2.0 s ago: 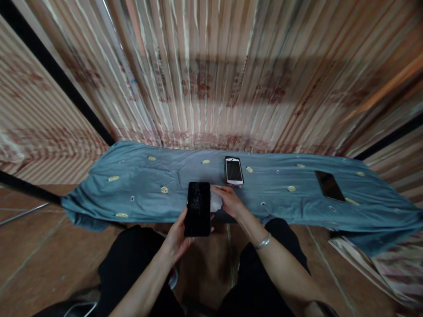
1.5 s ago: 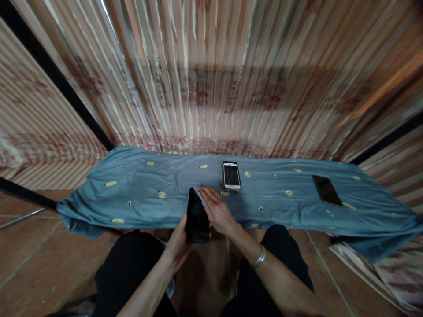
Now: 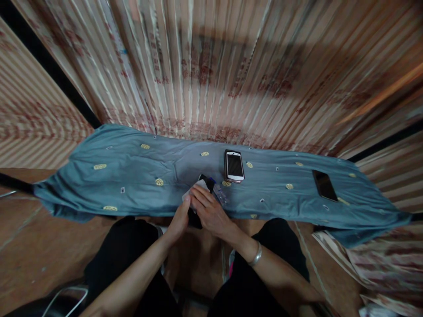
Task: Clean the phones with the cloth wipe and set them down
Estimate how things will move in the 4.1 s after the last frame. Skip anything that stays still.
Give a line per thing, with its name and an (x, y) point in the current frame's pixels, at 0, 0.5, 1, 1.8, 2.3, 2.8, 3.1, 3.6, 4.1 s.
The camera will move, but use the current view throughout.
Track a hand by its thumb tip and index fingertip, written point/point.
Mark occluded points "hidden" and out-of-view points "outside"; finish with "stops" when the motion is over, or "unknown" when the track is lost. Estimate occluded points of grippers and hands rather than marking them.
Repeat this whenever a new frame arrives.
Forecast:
smartphone with blue-purple back: (200, 199) (201, 203) (201, 201) (195, 204) (192, 201) (188, 193) (191, 194) (187, 191) (181, 190)
small white cloth wipe: (197, 189) (200, 179) (202, 178) (196, 182) (198, 184) (186, 195) (192, 190) (185, 196) (179, 203)
left hand: (189, 195)/(196, 192) (193, 192)/(202, 191) (196, 192)/(203, 192) (191, 194)/(202, 202) (183, 191)/(196, 193) (173, 186)/(187, 188) (177, 185)/(194, 185) (173, 186)/(190, 188) (160, 184)/(189, 186)
right hand: (198, 206)/(185, 196) (208, 188)/(199, 173) (207, 189)/(195, 176) (200, 191)/(190, 180) (206, 191)/(197, 174) (191, 208)/(177, 195) (198, 200)/(184, 186) (192, 208)/(178, 194) (185, 219)/(171, 206)

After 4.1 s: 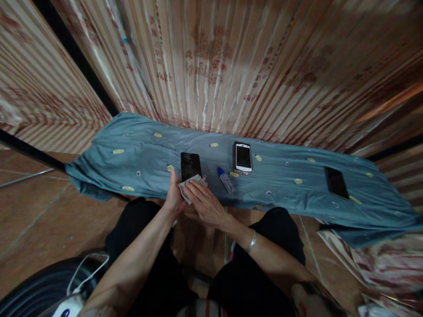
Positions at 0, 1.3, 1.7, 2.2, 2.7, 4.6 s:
smartphone with blue-purple back: (191, 176) (204, 181) (202, 182) (201, 178) (201, 176) (192, 178)
small white cloth wipe: (190, 188) (203, 173) (209, 166) (209, 170) (208, 171) (184, 192)
left hand: (173, 168)/(199, 173) (193, 173)/(204, 172) (194, 174)/(208, 174) (190, 174)/(203, 172) (190, 173)/(202, 170) (178, 174)/(198, 177)
right hand: (194, 202)/(182, 190) (204, 184)/(199, 169) (211, 176)/(209, 161) (210, 179)/(209, 164) (209, 180)/(208, 165) (186, 197)/(178, 186)

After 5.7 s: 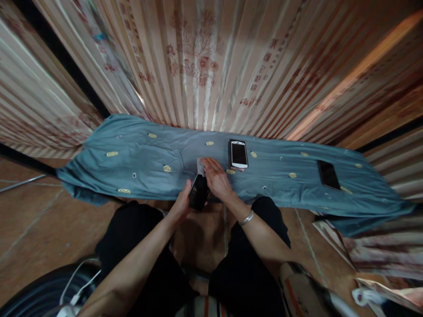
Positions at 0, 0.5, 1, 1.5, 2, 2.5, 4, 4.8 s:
smartphone with blue-purple back: (199, 188) (197, 186) (198, 185) (190, 177) (174, 172) (182, 183) (217, 191) (209, 197)
small white cloth wipe: (201, 166) (208, 171) (212, 172) (203, 179) (187, 198) (211, 186) (214, 191) (205, 192)
left hand: (191, 179)/(205, 183) (186, 184)/(202, 183) (187, 184)/(201, 185) (180, 174)/(192, 176) (161, 171)/(177, 168) (170, 185)/(184, 178) (202, 189)/(211, 187) (196, 194)/(206, 191)
right hand: (206, 169)/(199, 159) (211, 172)/(204, 163) (211, 170)/(207, 173) (203, 175)/(202, 183) (187, 193)/(188, 202) (212, 185)/(218, 193) (217, 199)/(207, 185) (211, 200)/(198, 190)

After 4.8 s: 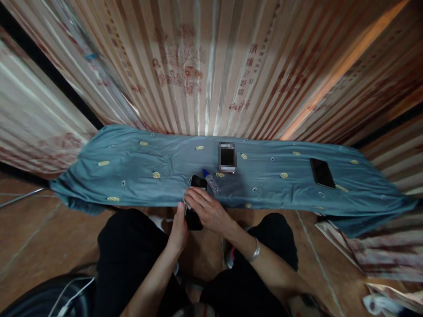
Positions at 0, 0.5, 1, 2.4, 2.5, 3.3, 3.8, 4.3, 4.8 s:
smartphone with blue-purple back: (196, 202) (199, 200) (202, 199) (196, 182) (197, 184) (189, 178) (186, 179) (179, 174) (183, 175)
small white cloth wipe: (189, 197) (196, 189) (205, 175) (189, 178) (192, 174) (181, 192) (178, 194) (182, 192) (186, 193)
right hand: (195, 205)/(182, 196) (190, 207)/(181, 197) (212, 181)/(203, 166) (191, 187)/(184, 174) (194, 183)/(188, 171) (181, 203)/(173, 190) (182, 206)/(171, 196) (191, 203)/(178, 191) (190, 202)/(180, 190)

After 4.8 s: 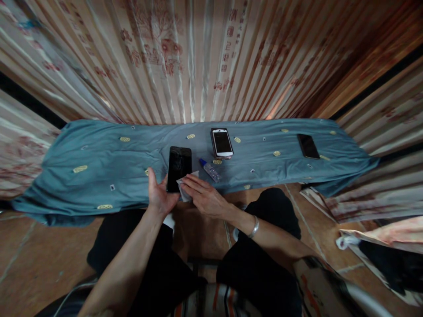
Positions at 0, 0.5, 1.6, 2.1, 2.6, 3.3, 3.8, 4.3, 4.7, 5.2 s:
smartphone with blue-purple back: (179, 169) (183, 171) (195, 179) (195, 184) (190, 177) (181, 170) (179, 167) (186, 170) (187, 173) (186, 175)
small white cloth wipe: (187, 187) (187, 182) (190, 173) (195, 161) (199, 158) (188, 177) (191, 180) (200, 174) (200, 175) (189, 174)
left hand: (151, 168)/(178, 165) (158, 169)/(181, 165) (176, 173)/(193, 168) (183, 178)/(197, 172) (178, 175)/(193, 171) (169, 166)/(183, 167) (166, 165)/(179, 163) (182, 169)/(179, 162) (195, 180)/(185, 165) (183, 169)/(191, 169)
right hand: (193, 195)/(179, 185) (185, 199)/(180, 183) (186, 188)/(180, 172) (196, 169)/(192, 154) (198, 167)/(200, 152) (188, 182)/(188, 168) (189, 181)/(185, 173) (196, 173)/(188, 168) (196, 175)/(186, 168) (188, 185)/(182, 167)

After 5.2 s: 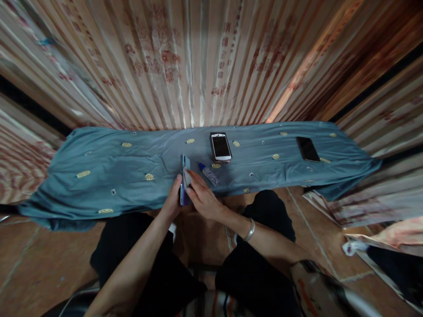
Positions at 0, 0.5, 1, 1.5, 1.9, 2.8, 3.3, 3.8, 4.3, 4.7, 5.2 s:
smartphone with blue-purple back: (185, 180) (191, 189) (193, 191) (189, 188) (189, 187) (193, 192) (191, 190) (189, 186) (187, 183) stops
small white cloth wipe: (188, 179) (190, 168) (192, 165) (192, 167) (193, 165) (190, 166) (188, 170) (184, 178) (181, 186) (179, 199) (184, 196)
left hand: (181, 173)/(190, 173) (186, 178)/(193, 173) (189, 180)/(201, 182) (183, 179)/(194, 176) (183, 180)/(196, 176) (189, 182)/(198, 176) (185, 180)/(193, 174) (182, 178)/(190, 172) (181, 174)/(188, 180) (178, 177)/(194, 180) (178, 178)/(196, 178)
right hand: (187, 189)/(181, 172) (189, 184)/(185, 165) (194, 177)/(191, 160) (191, 182)/(188, 166) (191, 182)/(190, 164) (196, 179)/(188, 164) (193, 184)/(184, 170) (192, 191)/(181, 176) (191, 197)/(176, 184) (191, 206)/(173, 199) (192, 205)/(180, 194)

